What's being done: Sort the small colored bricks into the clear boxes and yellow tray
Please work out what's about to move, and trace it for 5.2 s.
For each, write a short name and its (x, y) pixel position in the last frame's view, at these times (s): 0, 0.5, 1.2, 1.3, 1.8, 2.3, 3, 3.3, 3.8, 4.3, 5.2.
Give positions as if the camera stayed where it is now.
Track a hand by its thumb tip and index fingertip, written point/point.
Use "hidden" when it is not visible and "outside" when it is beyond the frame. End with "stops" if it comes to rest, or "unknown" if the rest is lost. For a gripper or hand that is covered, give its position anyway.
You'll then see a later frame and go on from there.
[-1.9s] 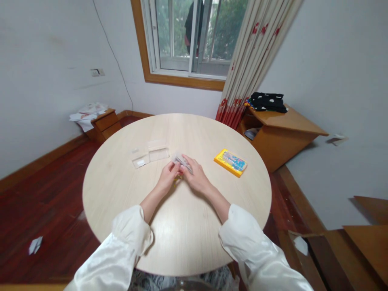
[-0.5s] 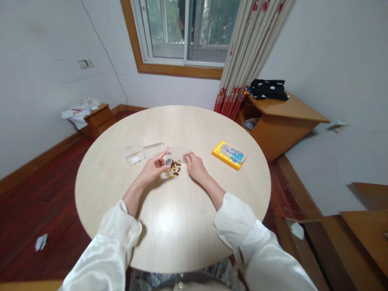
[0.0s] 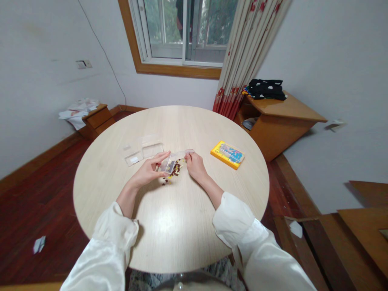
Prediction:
clear plastic box: (174, 161) (167, 156) (172, 147) stops
clear plastic box: (231, 152) (231, 152) (231, 152) (231, 152) (228, 151) (176, 162) (169, 163) (171, 167) (173, 159) (173, 156) (173, 152)
left hand: (169, 174)/(171, 153) (166, 158)/(160, 146) (142, 148)/(144, 157) (141, 148)/(142, 157) (142, 148)/(143, 158) (170, 160)/(173, 159) (171, 162)/(172, 158) (167, 161)/(169, 155) (164, 156)/(164, 150) (165, 161)/(162, 152) (163, 157)/(157, 150)
right hand: (187, 154)/(183, 156) (172, 163)/(169, 159) (179, 150)/(175, 151) (181, 150)/(176, 145) (226, 157)/(232, 142) (175, 163)/(176, 150) (171, 166)/(169, 155) (178, 160)/(172, 158) (185, 155)/(179, 151) (189, 154)/(183, 152) (190, 152)/(192, 146)

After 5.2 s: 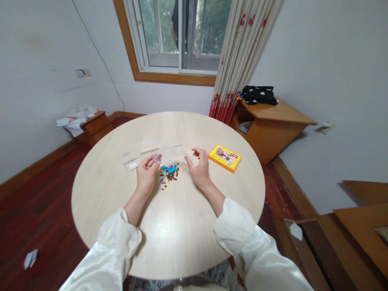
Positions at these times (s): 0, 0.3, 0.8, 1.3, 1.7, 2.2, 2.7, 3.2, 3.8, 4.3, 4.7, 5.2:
clear plastic box: (172, 157) (170, 156) (184, 155) (193, 152) (192, 152) stops
yellow hinged tray box: (225, 158) (225, 158) (225, 158) (225, 158) (225, 158) (225, 158) (225, 158) (225, 158) (225, 158) (225, 158) (223, 160) (208, 161)
pile of small colored bricks: (170, 172) (170, 172) (170, 172) (170, 172) (170, 172) (165, 176) (172, 178) (165, 176) (163, 183) stops
left hand: (162, 162)/(156, 156) (160, 161)/(156, 159) (160, 162)/(156, 162) (152, 162)/(150, 163) (152, 160)/(154, 159) (161, 162)/(164, 158) (182, 184)/(179, 169) (177, 173)/(178, 175) (164, 163)/(167, 164) (159, 160)/(164, 162) (156, 160)/(159, 167) (171, 165)/(174, 164)
right hand: (188, 157)/(190, 150) (173, 168)/(172, 165) (191, 155)/(190, 158) (199, 155)/(199, 157) (194, 158)/(192, 156) (168, 168)/(162, 163) (215, 161)/(224, 144) (219, 167)/(229, 151) (207, 190)/(205, 189) (209, 171)/(209, 159) (221, 167)/(228, 155) (208, 170)/(215, 156)

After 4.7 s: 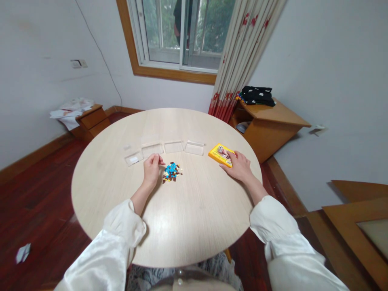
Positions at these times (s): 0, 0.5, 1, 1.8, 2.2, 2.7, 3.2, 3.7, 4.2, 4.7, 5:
yellow hinged tray box: (223, 156) (211, 155) (180, 163) (179, 156) (173, 177) (180, 150) (170, 145) (171, 145) (186, 143) (191, 142) (234, 136)
left hand: (158, 153)/(161, 161) (174, 159)/(176, 158) (173, 161)/(177, 161) (165, 156)/(165, 154) (164, 157)/(162, 152) (164, 155)/(164, 153) (163, 153)/(162, 153) (164, 154)/(164, 155) (172, 159)/(171, 159) (176, 164)/(177, 164) (167, 155)/(168, 158)
right hand: (221, 164)/(227, 152) (209, 165)/(216, 152) (185, 167)/(186, 152) (192, 178)/(186, 153) (188, 203)/(177, 179) (193, 165)/(190, 147) (207, 151)/(206, 138) (188, 171)/(180, 163) (193, 164)/(193, 139) (192, 172)/(190, 174) (229, 162)/(228, 164)

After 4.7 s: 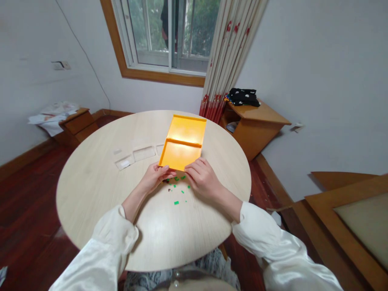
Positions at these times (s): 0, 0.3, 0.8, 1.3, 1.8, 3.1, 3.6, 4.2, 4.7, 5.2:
yellow hinged tray box: (183, 143) (223, 136) (216, 151) stops
pile of small colored bricks: (175, 179) (175, 179) (175, 179) (175, 179) (166, 174) (169, 172) (169, 174) (170, 170) stops
left hand: (170, 166)/(171, 166) (160, 157)/(162, 161) (151, 153)/(154, 159) (140, 156)/(143, 158) (148, 157)/(150, 161) (160, 157)/(163, 162) (163, 189)/(157, 163) (176, 184)/(170, 158) (170, 172)/(169, 159) (171, 171)/(172, 164)
right hand: (186, 173)/(184, 175) (221, 161)/(220, 163) (219, 165)/(219, 167) (205, 190)/(205, 172) (167, 176)/(170, 160) (166, 170)/(163, 156) (171, 190)/(173, 162) (167, 178)/(166, 159) (171, 171)/(166, 157) (171, 169)/(166, 163)

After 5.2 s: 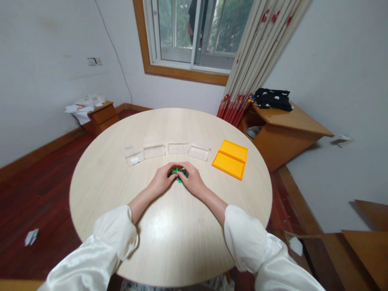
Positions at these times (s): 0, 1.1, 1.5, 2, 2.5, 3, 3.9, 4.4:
small green brick piece: hidden hidden hidden hidden hidden (167, 165) (169, 167) (157, 154)
left hand: (177, 175)/(180, 167) (169, 166)/(172, 165) (167, 169)/(170, 169) (175, 185)/(174, 166) (174, 172)/(180, 165) (168, 185)/(168, 161) (168, 168)/(168, 168) (156, 153)/(155, 160)
right hand: (178, 172)/(174, 166) (178, 174)/(174, 171) (176, 183)/(179, 162) (174, 183)/(172, 166) (181, 171)/(174, 162) (196, 175)/(188, 172) (189, 176)/(181, 175) (190, 177)/(181, 175)

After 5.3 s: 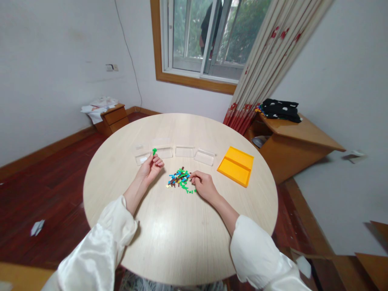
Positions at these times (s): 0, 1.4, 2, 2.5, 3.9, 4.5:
small green brick piece: (155, 151) (154, 150) (163, 154) (176, 163) (229, 156) (227, 157)
left hand: (156, 151)/(153, 157) (158, 154)/(157, 155) (165, 158)/(163, 159) (177, 167)/(175, 171) (177, 167)/(177, 167) (177, 166)/(177, 167)
right hand: (197, 180)/(188, 180) (196, 181)/(188, 182) (196, 181)/(188, 182) (197, 176)/(189, 174) (230, 157)/(228, 155) (228, 157)/(226, 156)

